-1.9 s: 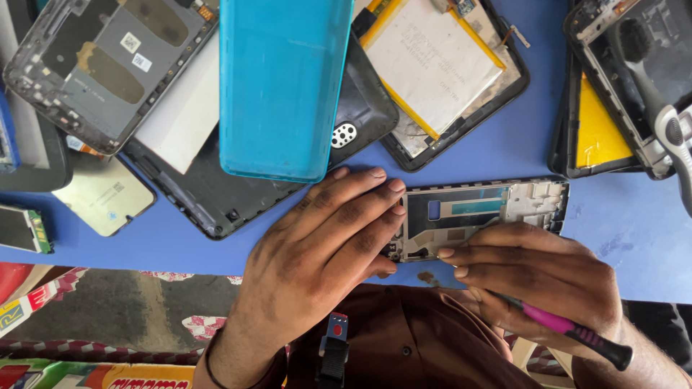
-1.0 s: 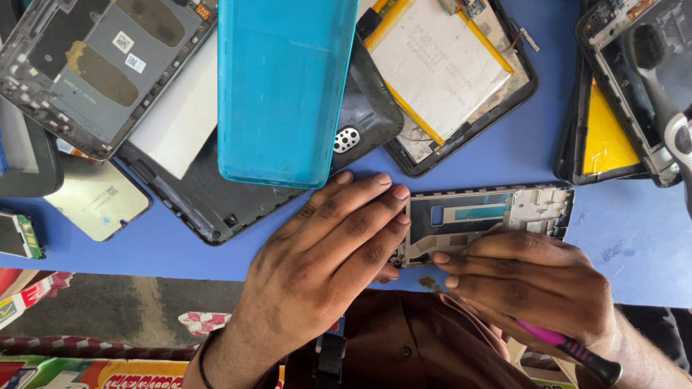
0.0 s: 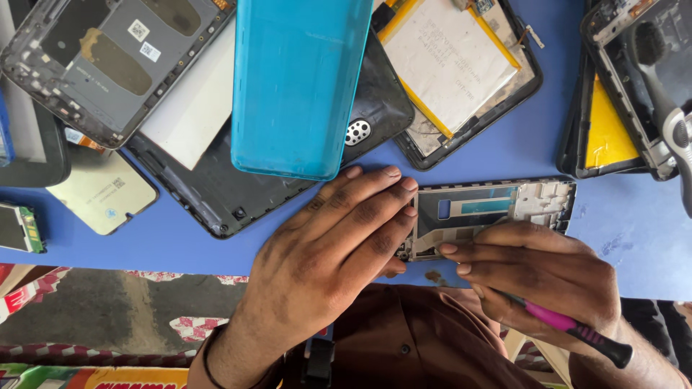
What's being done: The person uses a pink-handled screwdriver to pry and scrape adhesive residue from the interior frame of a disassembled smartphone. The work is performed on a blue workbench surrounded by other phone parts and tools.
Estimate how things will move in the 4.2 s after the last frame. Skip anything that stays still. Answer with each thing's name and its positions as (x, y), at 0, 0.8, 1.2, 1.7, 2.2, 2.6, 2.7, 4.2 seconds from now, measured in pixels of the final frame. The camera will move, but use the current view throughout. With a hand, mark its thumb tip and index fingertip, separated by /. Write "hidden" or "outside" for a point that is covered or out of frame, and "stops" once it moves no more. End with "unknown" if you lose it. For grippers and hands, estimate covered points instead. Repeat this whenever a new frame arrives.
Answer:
pink-handled screwdriver: (537, 311) (535, 314) (534, 316) (533, 323) (559, 324) (544, 315) (546, 316) (536, 313)
smartphone inner frame with blue strip: (487, 219) (491, 215) (493, 215) (496, 222) (500, 227) (496, 219) (497, 220) (491, 217)
right hand: (464, 275)/(466, 265) (453, 281)/(464, 264) (453, 284)/(460, 270) (452, 291)/(460, 278) (479, 322)/(484, 275) (479, 299)/(480, 273) (473, 297)/(477, 274) (458, 286)/(463, 268)

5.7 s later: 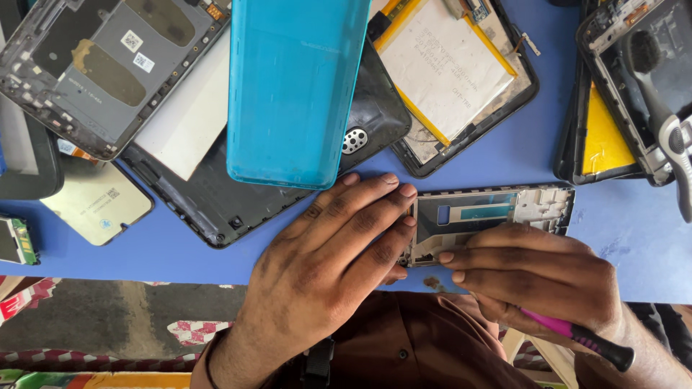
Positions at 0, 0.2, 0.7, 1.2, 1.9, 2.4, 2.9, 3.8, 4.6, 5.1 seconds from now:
right hand: (455, 288)/(462, 272) (455, 294)/(458, 271) (456, 293)/(455, 273) (456, 300)/(458, 281) (471, 289)/(476, 271) (461, 283)/(468, 271) (454, 285)/(461, 270) (455, 292)/(456, 273) (457, 293)/(462, 273) (450, 289)/(459, 276)

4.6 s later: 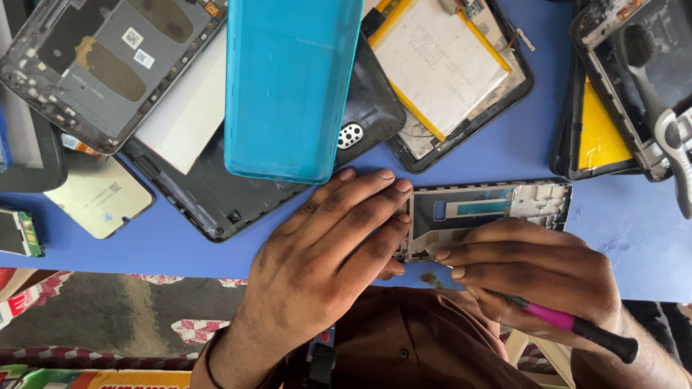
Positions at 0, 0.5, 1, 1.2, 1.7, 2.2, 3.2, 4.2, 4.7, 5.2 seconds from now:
pink-handled screwdriver: (536, 309) (530, 310) (521, 313) (525, 312) (531, 311) (521, 312) (522, 316) (525, 315) (519, 314) (532, 304)

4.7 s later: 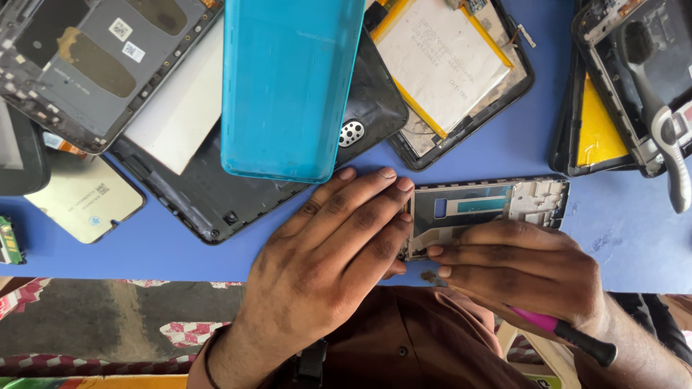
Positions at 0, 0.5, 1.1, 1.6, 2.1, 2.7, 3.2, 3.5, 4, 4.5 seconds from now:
pink-handled screwdriver: (522, 313) (535, 303) (532, 306) (525, 307) (523, 308) (523, 310) (577, 324) (603, 345) (657, 331) outside
smartphone inner frame with blue strip: (483, 217) (484, 222) (485, 218) (484, 215) (486, 215) (487, 217) (493, 225) (495, 224) (498, 230) (520, 238)
left hand: (409, 266)/(402, 220) (412, 271)/(399, 224) (412, 269)/(403, 218) (412, 263)/(400, 219) (414, 264)/(404, 216) (415, 268)/(404, 222) (412, 281)/(409, 224) (409, 280)/(411, 226) (413, 282)/(412, 231) (430, 285)/(423, 220)
right hand: (448, 286)/(447, 267) (451, 283)/(462, 265) (450, 285)/(456, 263) (452, 290)/(451, 263) (447, 287)/(451, 268) (448, 291)/(446, 269) (505, 344)/(493, 282) (538, 383)/(513, 277) (599, 295)/(594, 266) outside

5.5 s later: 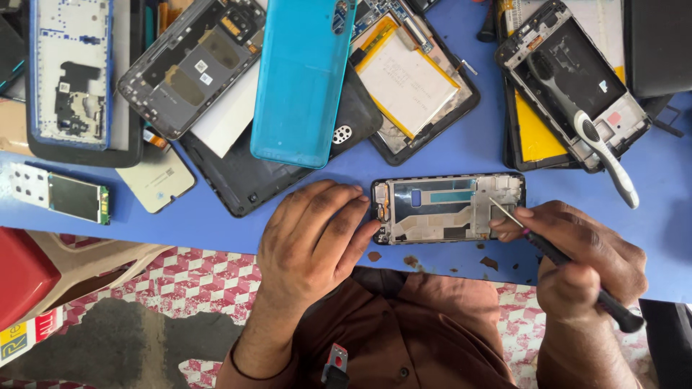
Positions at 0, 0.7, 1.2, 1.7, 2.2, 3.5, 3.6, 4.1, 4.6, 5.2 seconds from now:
pink-handled screwdriver: (564, 263) (483, 276) (475, 262) (476, 263) (477, 261) (487, 277) stops
smartphone inner frame with blue strip: (449, 209) (443, 202) (441, 190) (442, 190) (442, 190) (450, 206) (450, 208) (451, 206) (449, 204) (447, 201)
left hand: (381, 222)/(362, 200) (396, 248)/(376, 188) (394, 233)/(380, 185) (392, 231)/(379, 188) (393, 231)/(380, 188) (397, 251)/(379, 199) (398, 254)/(378, 200) (390, 259)/(381, 205) (388, 256)/(382, 201) (391, 247)/(380, 203)
right hand: (579, 268)/(528, 212) (439, 253)/(445, 237) (434, 239)/(441, 231) (433, 244)/(442, 232) (437, 246)/(444, 232) (439, 270)/(446, 248) (435, 265)/(443, 245) (437, 268)/(445, 249) (436, 265)/(441, 245) (434, 270)/(435, 245)

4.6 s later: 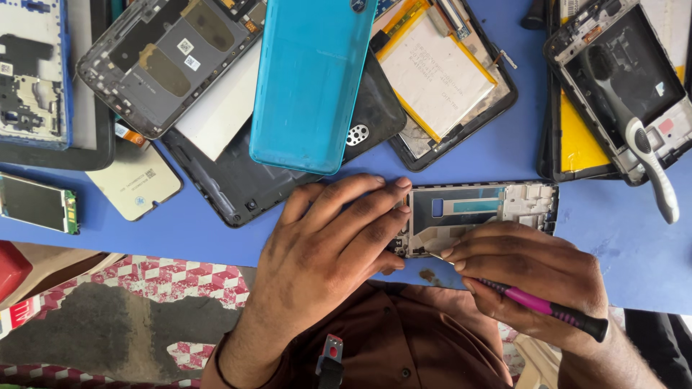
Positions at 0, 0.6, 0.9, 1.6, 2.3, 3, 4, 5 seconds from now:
left hand: (403, 270)/(402, 212) (409, 263)/(399, 214) (411, 264)/(398, 221) (411, 261)/(402, 212) (413, 258)/(399, 217) (411, 264)/(401, 214) (410, 263)/(399, 214) (410, 251)/(395, 219)
right hand: (456, 283)/(465, 263) (453, 288)/(456, 261) (451, 287)/(454, 261) (457, 282)/(463, 259) (447, 289)/(452, 259) (457, 297)/(457, 260) (451, 272)/(459, 257) (443, 262)/(450, 260)

